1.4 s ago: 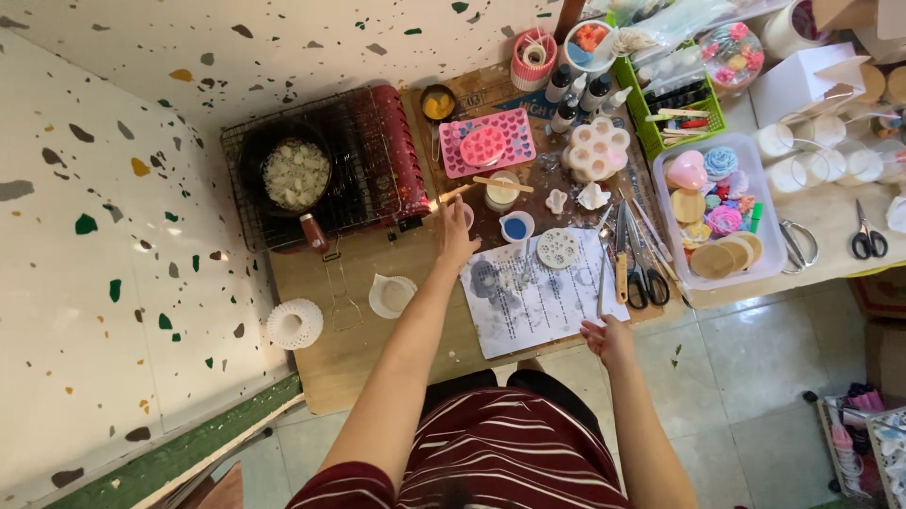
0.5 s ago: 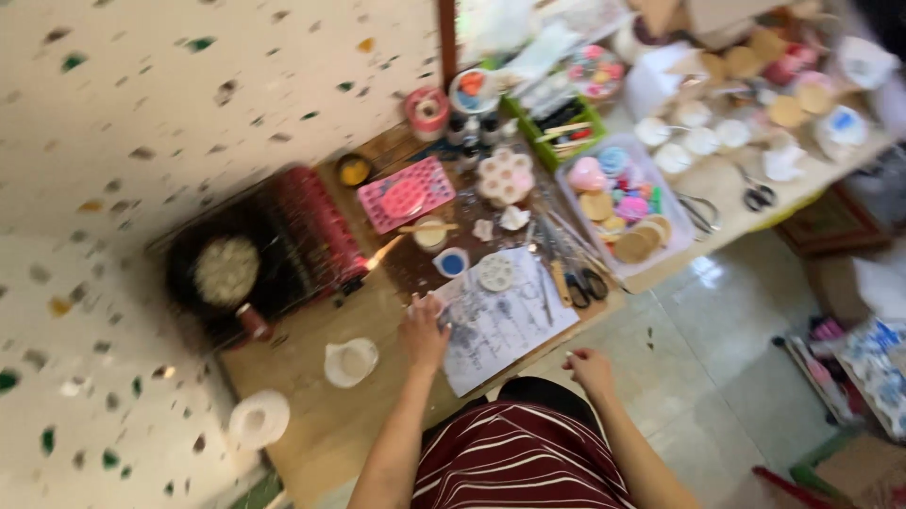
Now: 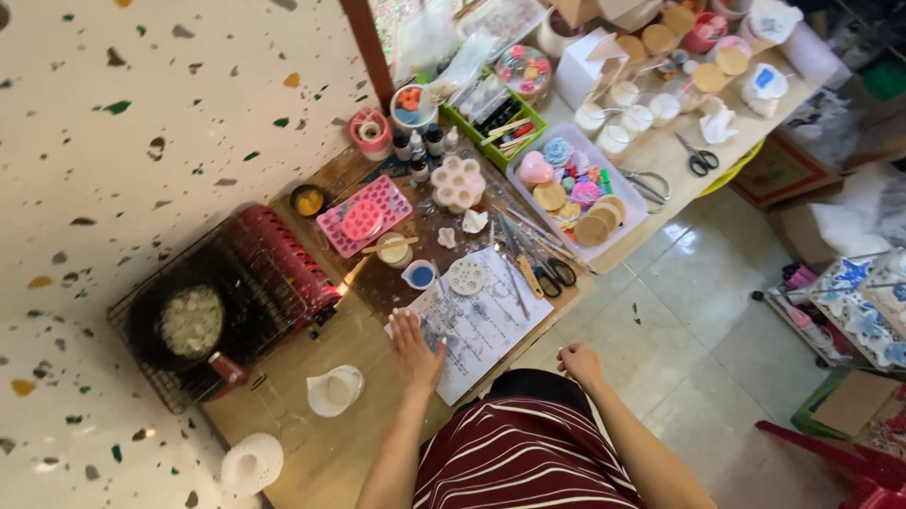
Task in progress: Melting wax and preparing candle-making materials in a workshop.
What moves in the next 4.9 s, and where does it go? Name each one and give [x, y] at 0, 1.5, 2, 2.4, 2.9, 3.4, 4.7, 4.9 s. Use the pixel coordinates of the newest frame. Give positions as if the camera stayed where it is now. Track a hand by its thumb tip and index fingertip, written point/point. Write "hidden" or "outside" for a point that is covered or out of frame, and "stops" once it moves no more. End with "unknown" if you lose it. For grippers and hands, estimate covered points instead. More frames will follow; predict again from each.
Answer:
left hand: [441, 339]/[404, 311] [331, 411]/[305, 416] [330, 413]/[304, 417] [318, 416]/[329, 412] [312, 422]/[331, 413] [328, 405]/[314, 395] [316, 420]/[314, 410] [317, 442]/[292, 436]
right hand: [562, 352]/[558, 359] [464, 281]/[465, 268] [467, 276]/[467, 276] [473, 263]/[474, 255] [477, 266]/[478, 260] [480, 270]/[482, 262] [414, 290]/[410, 262] [427, 290]/[418, 251]

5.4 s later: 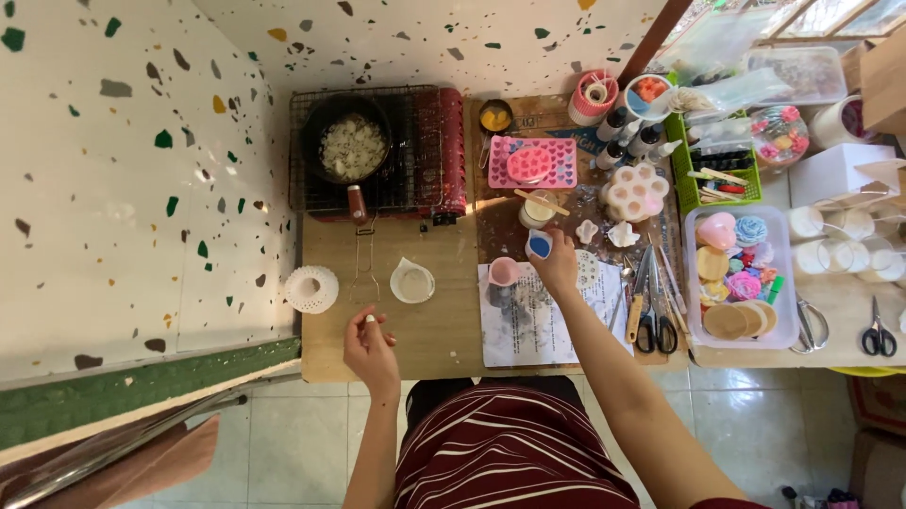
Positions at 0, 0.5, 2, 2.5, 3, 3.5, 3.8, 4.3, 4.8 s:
small cup of blue wax: [539, 245] [590, 189] [578, 184] stops
left hand: [371, 318]/[375, 309] [368, 327]/[370, 316] [523, 268]/[556, 276] [476, 231]/[486, 211] [550, 248]/[550, 236] [547, 245]/[542, 237] [549, 245]/[544, 236] [554, 247]/[547, 237] [553, 252]/[550, 240]
right hand: [533, 256]/[550, 230] [582, 200]/[611, 176] [523, 310]/[529, 276] [694, 271]/[733, 250] [759, 170]/[753, 153] [719, 154]/[727, 145] [734, 142]/[736, 142] [760, 134]/[763, 136] [775, 130]/[775, 140]

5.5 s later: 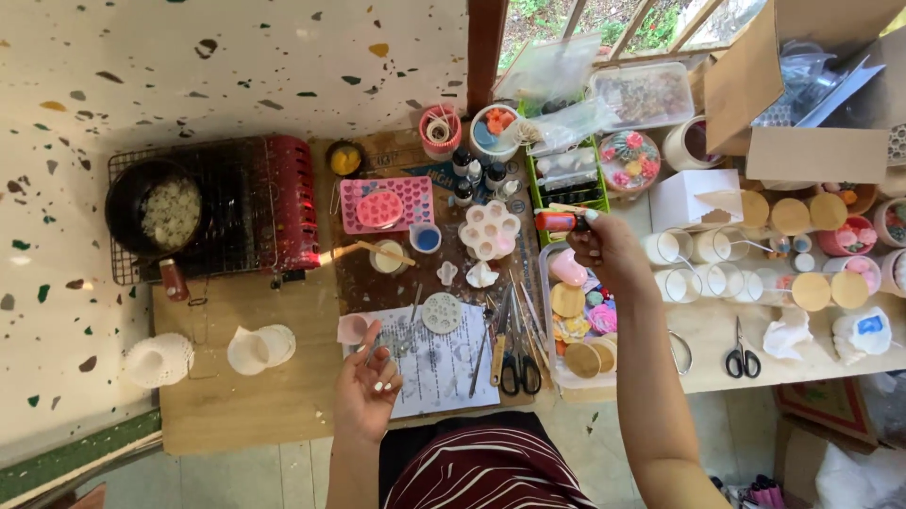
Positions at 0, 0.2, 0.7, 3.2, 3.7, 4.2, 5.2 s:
orange dye bottle with black cap: [561, 222] [546, 238] [521, 317] [431, 409] [431, 409] hidden hidden
large open cardboard box with plastic bags: [804, 93] [804, 93] [804, 93] [804, 93] [804, 93] [804, 93] [843, 92]
left hand: [365, 349]/[378, 325] [355, 363]/[368, 336] [344, 378]/[359, 349] unknown
right hand: [590, 216]/[591, 236] [576, 247]/[572, 238] [561, 311]/[568, 283] [458, 348]/[528, 326] [613, 478]/outside [377, 464]/[377, 404] [824, 169]/[833, 146]

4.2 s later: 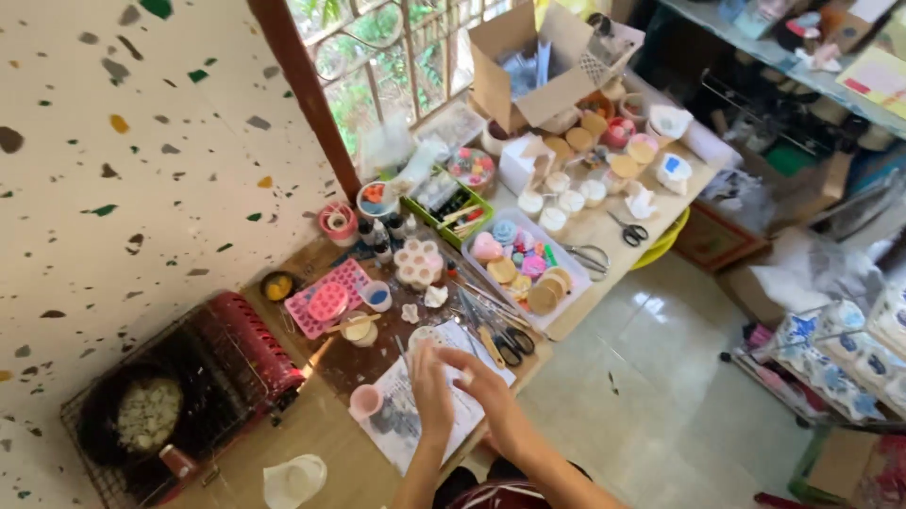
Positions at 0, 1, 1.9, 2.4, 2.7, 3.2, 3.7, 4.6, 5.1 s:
large open cardboard box with plastic bags: [531, 71] [553, 35] [523, 84] [467, 154] [462, 174] [463, 161] [461, 151] [461, 143] [455, 162]
small white gift box with window: hidden hidden [552, 57] [515, 105] [536, 91] [537, 108] [534, 122] stops
left hand: [443, 362]/[442, 340] [549, 185]/[545, 180] [513, 188]/[511, 186] [496, 221]/[484, 219] [490, 238]/[479, 235] [490, 229]/[482, 224] [490, 221]/[483, 216] [491, 207]/[477, 210] [486, 222]/[474, 226]
right hand: [466, 377]/[438, 354] [569, 88]/[562, 77] [556, 127]/[552, 121] [527, 129]/[508, 94] [552, 83]/[539, 88] [551, 98]/[548, 99] [538, 84]/[534, 80] [514, 80]/[509, 75] [521, 79]/[525, 50]

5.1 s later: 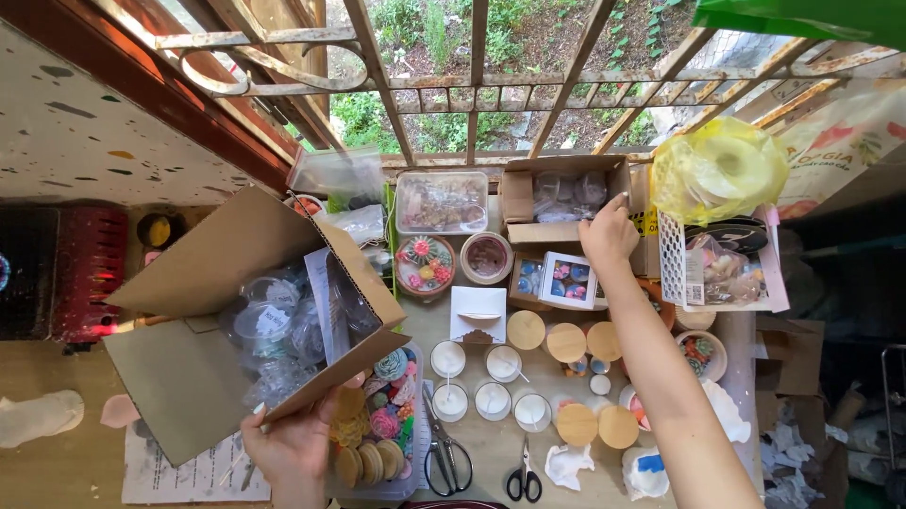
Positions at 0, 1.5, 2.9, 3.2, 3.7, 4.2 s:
large open cardboard box with plastic bags: [269, 322] [292, 339] [270, 321] [270, 328] [246, 321] [273, 326]
small brown cardboard box: [563, 201] [573, 246] [568, 189] [569, 187] [566, 204] [566, 204]
small clear plastic cup: hidden [532, 461] [510, 440] stops
small clear plastic cup: hidden hidden hidden hidden [598, 285] [552, 460]
left hand: [257, 411]/[288, 377] [265, 450]/[307, 415] [272, 400]/[292, 364] [273, 404]/[293, 368] [246, 420]/[278, 384] [251, 437]/[301, 408]
right hand: [586, 221]/[626, 190] [539, 491]/[538, 480] [582, 182]/[593, 172] [573, 170]/[589, 163] [618, 307]/[618, 278] [544, 486]/[548, 468]

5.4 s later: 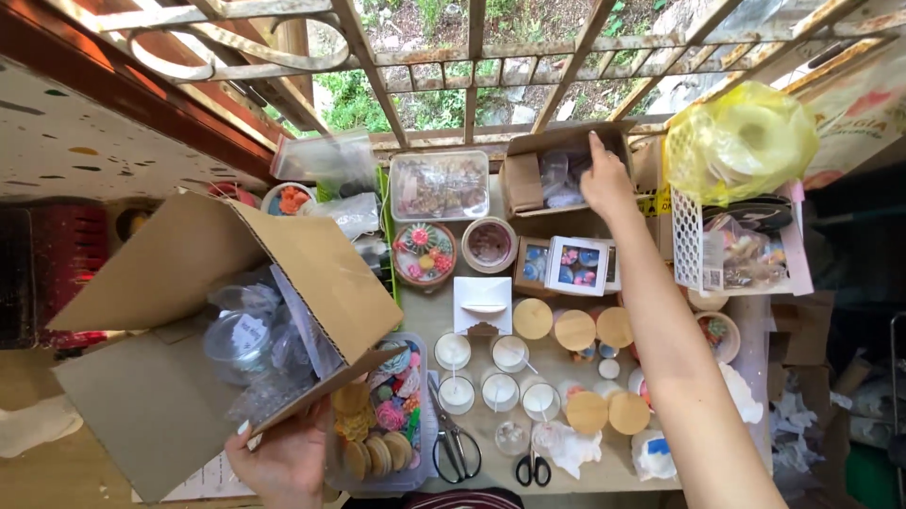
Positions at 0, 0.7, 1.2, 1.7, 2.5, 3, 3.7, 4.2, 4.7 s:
large open cardboard box with plastic bags: [234, 339] [243, 338] [251, 342] [272, 358] [295, 377] [244, 369] [172, 358] [190, 342] [195, 340]
small clear plastic cup: hidden [566, 171] [615, 323] outside outside [577, 501] [581, 458] stops
left hand: [243, 426]/[274, 378] [251, 427]/[282, 380] [250, 447]/[285, 398] [255, 485]/[308, 427] [274, 498]/[322, 452] [230, 492]/[276, 446] [187, 457]/[217, 402] [213, 425]/[232, 372] [215, 428]/[234, 376]
right hand: [588, 175]/[593, 134] [580, 181]/[576, 175] [653, 350]/[645, 341] outside outside [573, 459]/[572, 446] [615, 174]/[605, 166] [570, 198]/[559, 194] [527, 218]/[504, 209]

